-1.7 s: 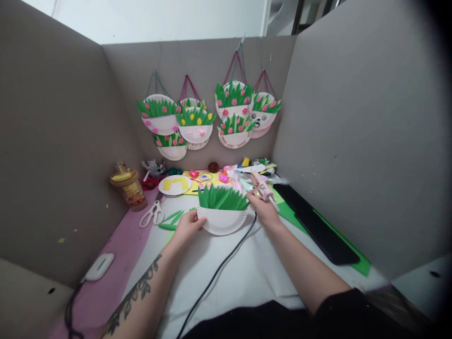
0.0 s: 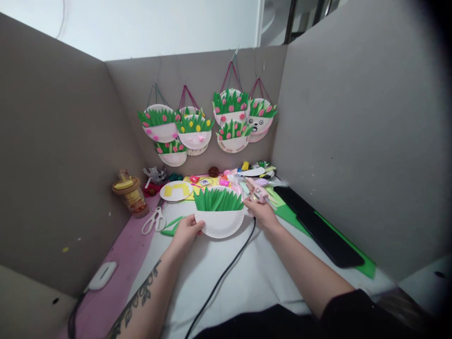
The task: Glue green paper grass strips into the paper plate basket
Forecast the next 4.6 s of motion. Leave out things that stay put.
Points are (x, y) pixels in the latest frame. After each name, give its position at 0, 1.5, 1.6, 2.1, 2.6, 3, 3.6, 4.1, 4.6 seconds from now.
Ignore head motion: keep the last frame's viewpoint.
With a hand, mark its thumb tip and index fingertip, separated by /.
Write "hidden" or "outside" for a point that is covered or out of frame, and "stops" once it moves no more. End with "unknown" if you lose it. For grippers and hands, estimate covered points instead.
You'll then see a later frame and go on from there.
paper plate basket with green grass: (219, 213) (207, 204) (211, 204) (223, 196) (221, 199) stops
left hand: (207, 222)/(206, 222) (196, 218)/(198, 216) (200, 218)/(202, 215) (173, 218)/(174, 218) (185, 240)/(188, 237) (187, 234)/(189, 232) (188, 233)/(190, 232) (188, 233)/(189, 232) (182, 222)/(180, 222)

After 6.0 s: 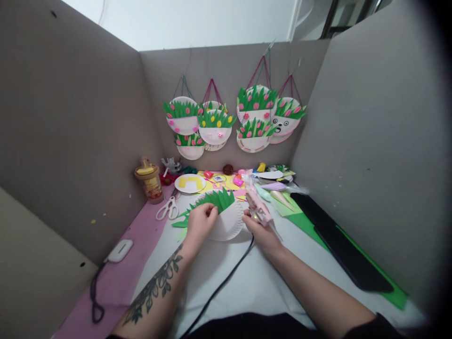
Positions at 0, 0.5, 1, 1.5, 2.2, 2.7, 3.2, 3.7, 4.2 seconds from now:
paper plate basket with green grass: (222, 215) (222, 215) (222, 215) (222, 215) (222, 215) (222, 215) (222, 216) (222, 216) (236, 200)
pink hot glue gun: (258, 206) (258, 207) (259, 207) (258, 207) (259, 207) (259, 208) (258, 208) (257, 208) (275, 200)
green paper grass strip: (218, 206) (219, 207) (217, 205) (218, 205) (218, 205) (219, 206) (218, 205) (218, 207) (179, 195)
left hand: (215, 209)/(217, 213) (216, 210)/(219, 215) (216, 208)/(216, 206) (216, 208)/(215, 209) (218, 208)/(217, 210) (218, 209)/(217, 210) (218, 209)/(216, 207) (216, 209)/(218, 211) (174, 194)/(174, 196)
right hand: (245, 215)/(250, 205) (244, 215)/(249, 205) (244, 215)/(250, 204) (244, 215)/(249, 206) (245, 215)/(249, 205) (245, 216)/(249, 207) (244, 216)/(248, 207) (244, 217)/(247, 207) (258, 205)/(261, 204)

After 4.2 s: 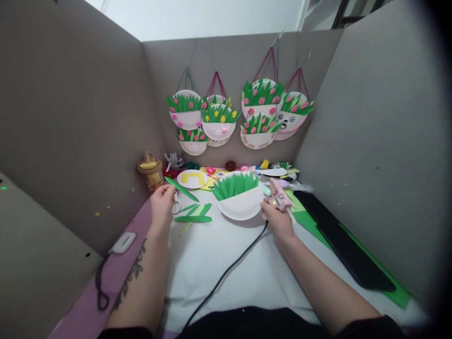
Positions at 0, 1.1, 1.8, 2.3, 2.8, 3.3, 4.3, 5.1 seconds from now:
paper plate basket with green grass: (239, 196) (232, 202) (226, 211) (227, 210) (231, 213) stops
pink hot glue gun: (279, 197) (269, 198) (261, 203) (263, 203) (257, 210) (249, 222) (245, 226) (270, 198)
green paper grass strip: (182, 189) (198, 187) (220, 203) (213, 195) (218, 201) (219, 208) (216, 208) (214, 206)
left hand: (177, 188)/(177, 190) (190, 188)/(189, 187) (219, 204)/(219, 210) (213, 197)/(213, 202) (220, 200)/(217, 206) (222, 203)/(220, 208) (220, 201)/(216, 206) (218, 203)/(213, 206)
right hand: (261, 202)/(264, 200) (255, 204)/(256, 203) (247, 211)/(249, 206) (249, 210)/(251, 209) (244, 221)/(240, 208) (237, 231)/(230, 215) (237, 237)/(239, 240) (257, 202)/(259, 202)

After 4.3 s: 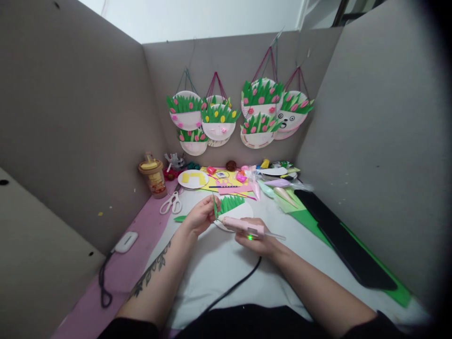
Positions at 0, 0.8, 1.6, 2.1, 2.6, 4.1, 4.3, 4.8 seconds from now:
paper plate basket with green grass: (232, 213) (232, 213) (231, 209) (229, 206) (227, 207) (230, 205) (234, 199) (235, 196)
pink hot glue gun: (245, 226) (269, 198) (265, 199) (261, 200) (260, 202) (265, 201) (271, 199) (274, 198)
green paper grass strip: (216, 208) (214, 207) (210, 196) (217, 196) (222, 200) (224, 199) hidden hidden
left hand: (219, 202)/(216, 206) (218, 203)/(213, 206) (214, 197)/(210, 204) (216, 196)/(217, 200) (222, 201)/(221, 203) (221, 200)/(220, 204) (209, 196)/(203, 192) (219, 208)/(218, 208)
right hand: (237, 236)/(239, 239) (256, 202)/(259, 201) unknown

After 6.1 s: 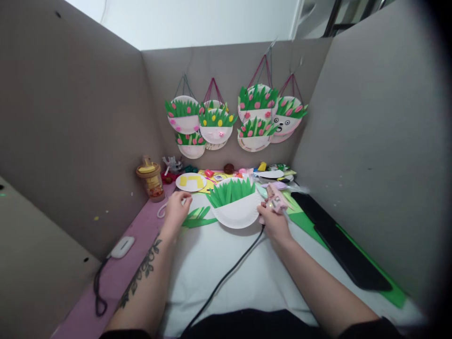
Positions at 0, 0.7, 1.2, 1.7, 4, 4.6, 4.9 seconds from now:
paper plate basket with green grass: (234, 202) (230, 209) (228, 223) (228, 223) hidden (225, 214) (224, 215)
pink hot glue gun: (275, 201) (268, 202) hidden hidden hidden (256, 207) (255, 208)
green paper grass strip: (198, 192) (184, 192) (213, 203) (218, 214) (208, 198) (218, 198) (220, 202)
left hand: (191, 201)/(192, 201) (186, 193)/(184, 193) (216, 205)/(211, 208) (218, 208)/(216, 211) (211, 200)/(206, 206) (216, 199)/(216, 204) (219, 200)/(219, 205)

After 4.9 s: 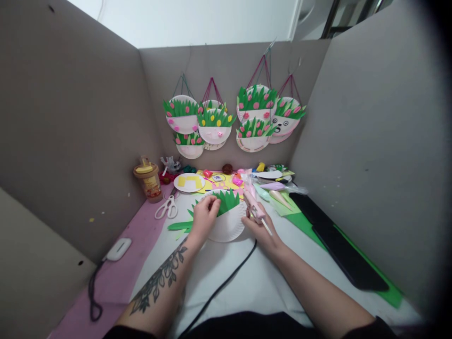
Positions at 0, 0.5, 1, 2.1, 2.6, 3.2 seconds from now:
paper plate basket with green grass: (223, 216) (222, 216) (222, 216) (232, 198) (241, 192) (238, 194)
pink hot glue gun: (255, 208) (254, 209) (254, 209) (273, 199) (277, 201) (278, 198)
left hand: (218, 201)/(219, 206) (223, 206)/(224, 210) (224, 208)/(223, 213) (218, 208)/(218, 209) (214, 209)/(213, 201) (222, 244)/(228, 243)
right hand: (243, 217)/(249, 212) (243, 218)/(247, 212) (243, 219)/(246, 212) (255, 204)/(261, 201) (260, 202)/(265, 196) (260, 202)/(268, 198)

